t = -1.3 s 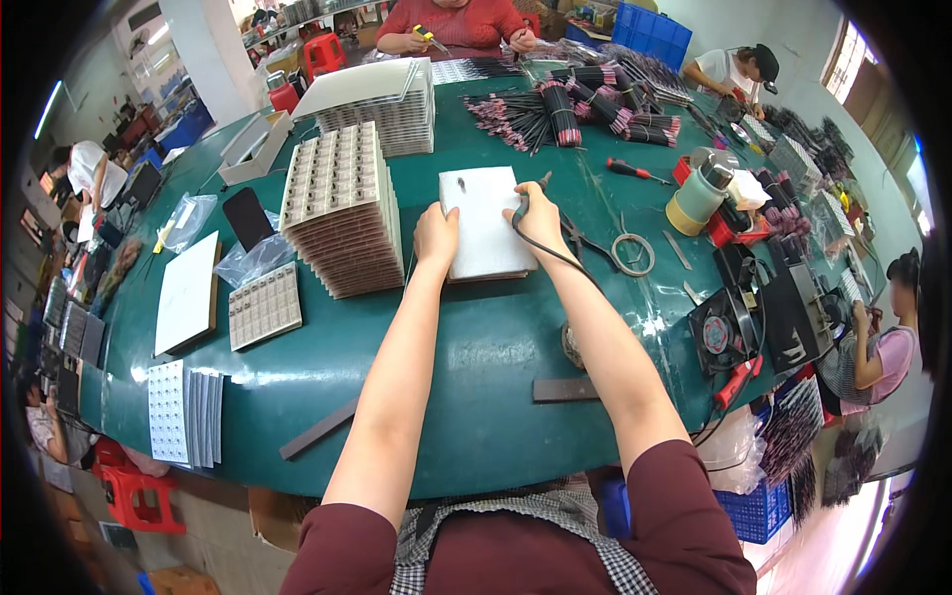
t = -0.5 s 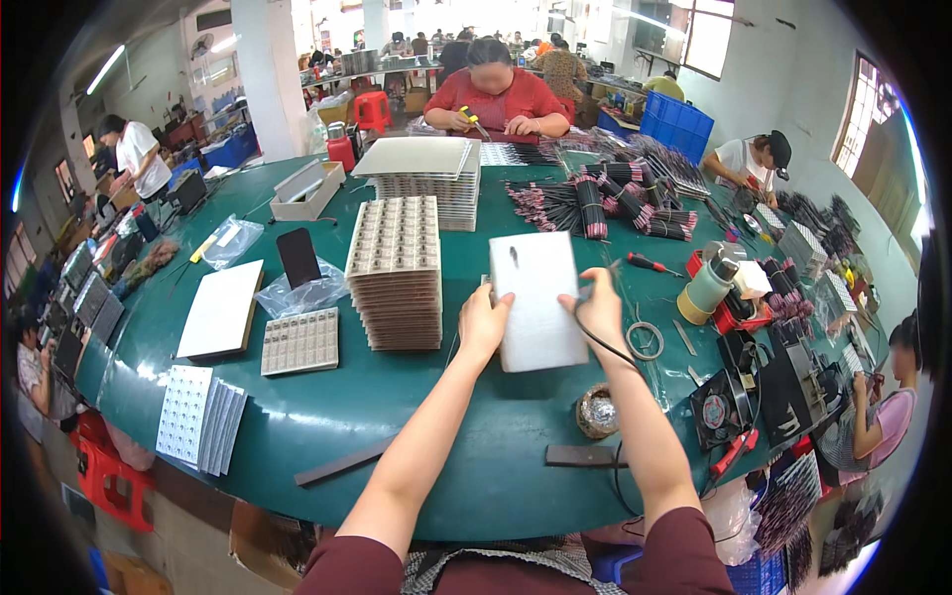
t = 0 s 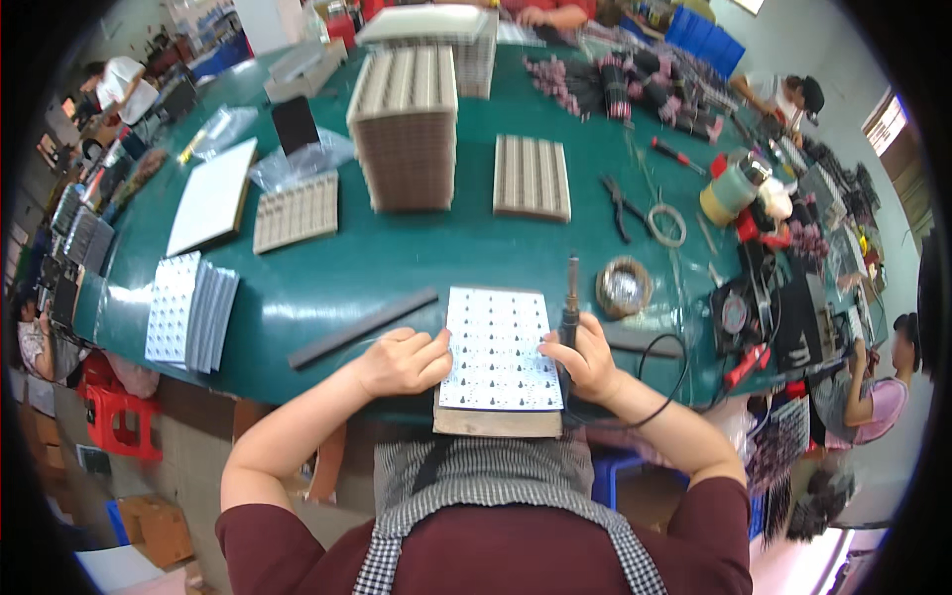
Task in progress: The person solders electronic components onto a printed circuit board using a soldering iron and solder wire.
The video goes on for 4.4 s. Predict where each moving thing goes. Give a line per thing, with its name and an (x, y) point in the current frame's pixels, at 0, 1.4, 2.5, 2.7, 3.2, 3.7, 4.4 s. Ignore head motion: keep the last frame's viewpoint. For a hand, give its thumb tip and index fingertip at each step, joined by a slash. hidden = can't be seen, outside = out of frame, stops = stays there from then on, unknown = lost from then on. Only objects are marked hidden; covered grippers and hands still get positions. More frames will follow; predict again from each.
soldering iron: (570, 323) (815, 502) (590, 351) (530, 364) (500, 362) (498, 363) (523, 382)
wide dark metal bar: (631, 341) (631, 341) (602, 365) stops
long narrow dark metal bar: (364, 327) (364, 327) (364, 327) (364, 327) (364, 327) (374, 343) (376, 365)
left hand: (438, 362)/(439, 358) (509, 402)/(498, 353) (489, 409)/(470, 369) (455, 405)/(440, 398) (400, 329)/(384, 299) (389, 356)/(381, 339) (423, 399)/(420, 382)
right hand: (551, 354)/(539, 344) (811, 463)/(809, 437) (562, 384)/(565, 370) (517, 401)/(508, 381) (498, 401)/(483, 384) (496, 402)/(481, 385) (473, 444)/(487, 415)

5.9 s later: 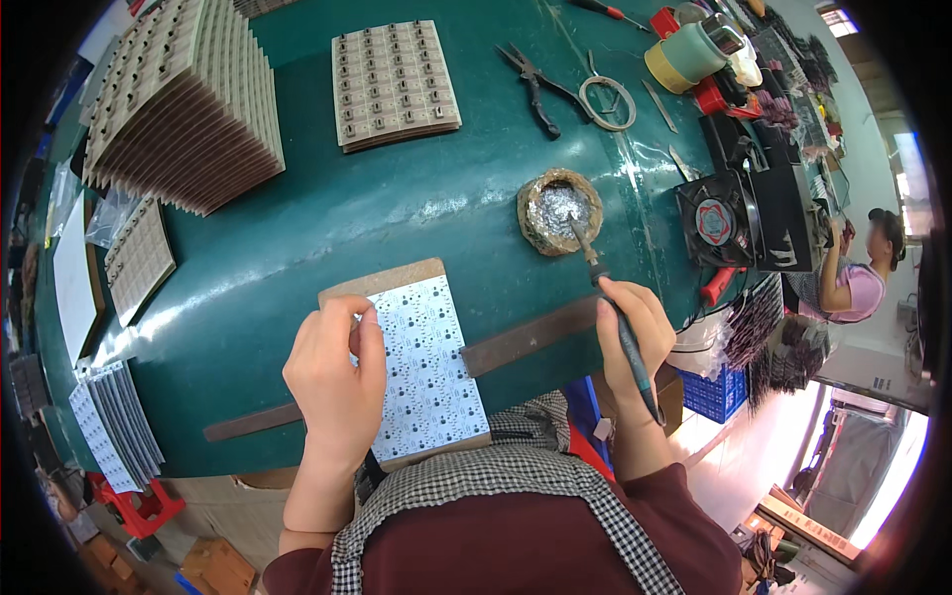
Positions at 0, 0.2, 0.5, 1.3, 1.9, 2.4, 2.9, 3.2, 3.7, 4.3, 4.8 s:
soldering iron: (614, 309) (613, 307) (613, 332) (512, 343) (521, 354) (510, 353) (513, 358) (508, 356) (520, 382) stops
thin solder wire: hidden hidden hidden hidden (335, 389) (338, 387) (419, 297) (420, 293) (426, 315) (428, 312) (427, 323)
left hand: (365, 315)/(361, 314) (374, 312)/(369, 309) (396, 312)/(393, 305) (413, 315)/(410, 309) (418, 310)/(414, 308) (419, 307)/(415, 304) (418, 313)/(418, 301) (419, 307)/(419, 295) (425, 336)/(420, 328) (422, 332)/(424, 320) (433, 352)/(429, 345)
right hand: (599, 303)/(607, 279) (601, 308)/(607, 282) (580, 336)/(594, 304) (494, 397)/(502, 318) (511, 357)/(514, 334) (499, 359)/(503, 330) (505, 363)/(508, 337) (500, 361)/(504, 338) (519, 388)/(517, 368) (506, 384)/(505, 363) (512, 388)/(509, 370)

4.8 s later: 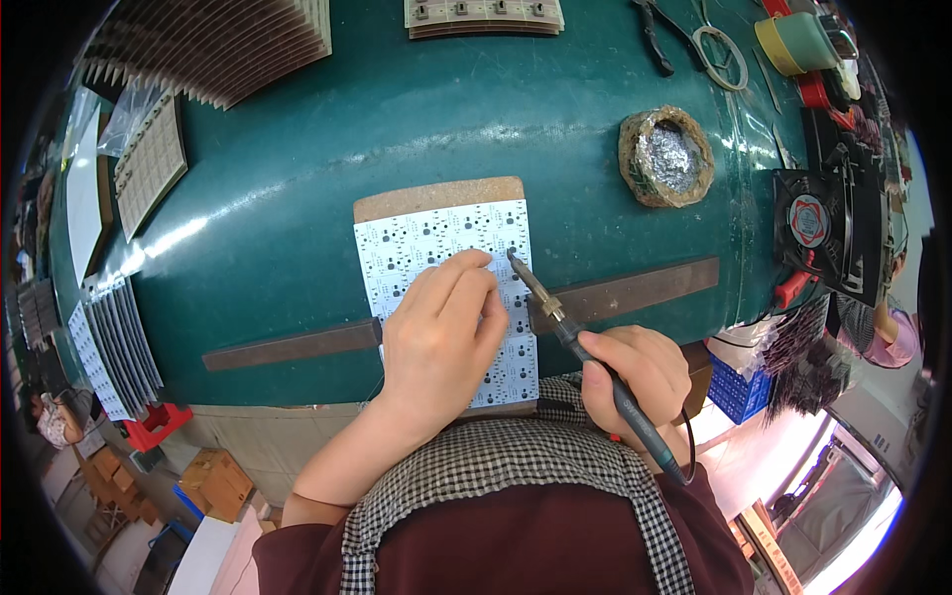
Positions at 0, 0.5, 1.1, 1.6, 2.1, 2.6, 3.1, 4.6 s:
soldering iron: (586, 353) (590, 369) (583, 372) (585, 375) (583, 385) (687, 288) (582, 391) (576, 397)
thin solder wire: (500, 260) (500, 272) (505, 270) (504, 274) (504, 283) (506, 283) (507, 284) hidden
left hand: (490, 294)/(489, 285) (480, 293)/(483, 282) (488, 282)/(490, 274) (487, 289)/(489, 281) (485, 292)/(489, 283) (473, 329)/(474, 327) (484, 299)/(490, 287) (492, 314)/(491, 300)
right hand: (581, 358)/(585, 336) (589, 372)/(593, 353) (579, 369)/(581, 354) (583, 370)/(582, 356) (583, 376)/(583, 363) (666, 299)/(701, 271) (581, 399)/(581, 379) (573, 405)/(578, 383)

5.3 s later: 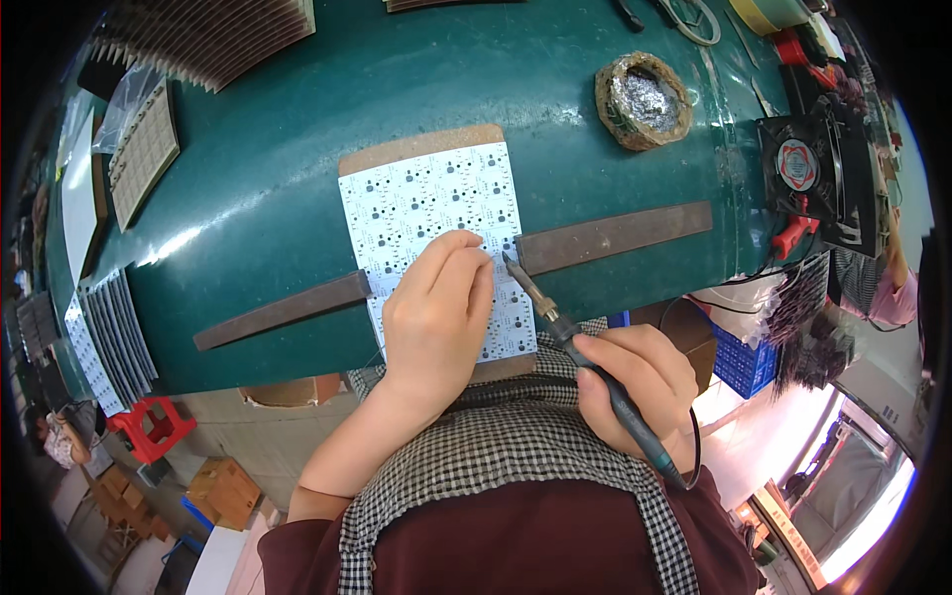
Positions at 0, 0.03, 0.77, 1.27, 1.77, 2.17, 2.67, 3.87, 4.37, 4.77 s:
soldering iron: (583, 354) (583, 355) (590, 362) (577, 342) (587, 351) (593, 348) (663, 236) (586, 368) (590, 369) (595, 379)
left hand: (478, 264)/(480, 254) (478, 265)/(478, 255) (480, 287)/(482, 278) (475, 290)/(478, 281) unknown
right hand: (579, 368)/(581, 339) (581, 369)/(582, 340) (587, 373)/(590, 345) (571, 357)/(574, 327) (578, 366)/(586, 336) (589, 355)/(591, 331) (637, 256)/(660, 224) (584, 378)/(586, 356) (590, 375)/(590, 355) (595, 384)/(597, 366)

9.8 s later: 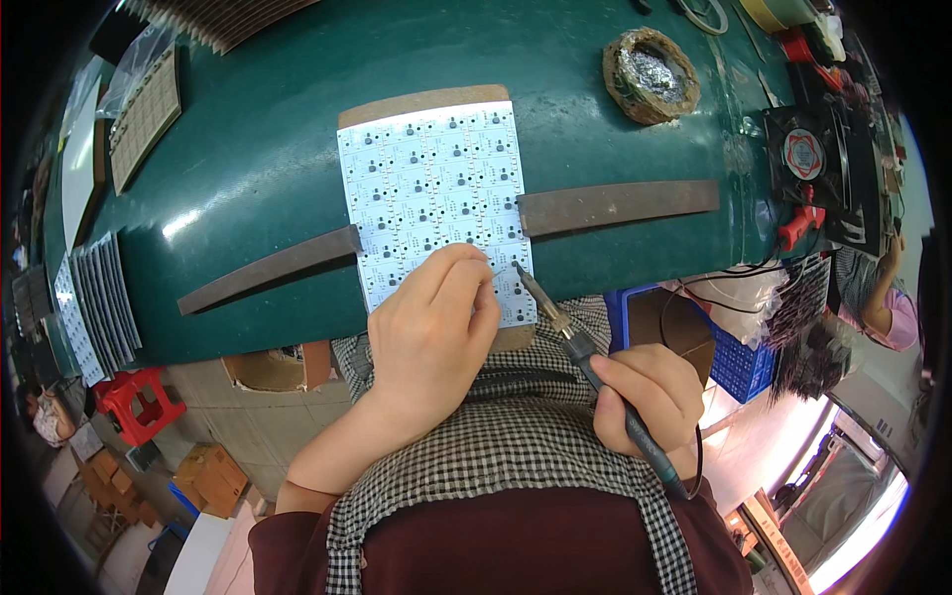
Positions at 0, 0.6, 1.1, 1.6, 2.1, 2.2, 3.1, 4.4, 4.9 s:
soldering iron: (597, 369) (595, 378) (602, 380) (609, 383) (609, 377) (608, 376) (604, 383) (677, 320) (617, 388)
left hand: (480, 287)/(479, 278) (487, 302)/(486, 294) (488, 299)/(488, 287) (486, 322)/(490, 306) (479, 324)/(492, 301) (480, 323)/(495, 303) (480, 319)/(498, 302) (477, 333)/(486, 324) (462, 335)/(478, 316)

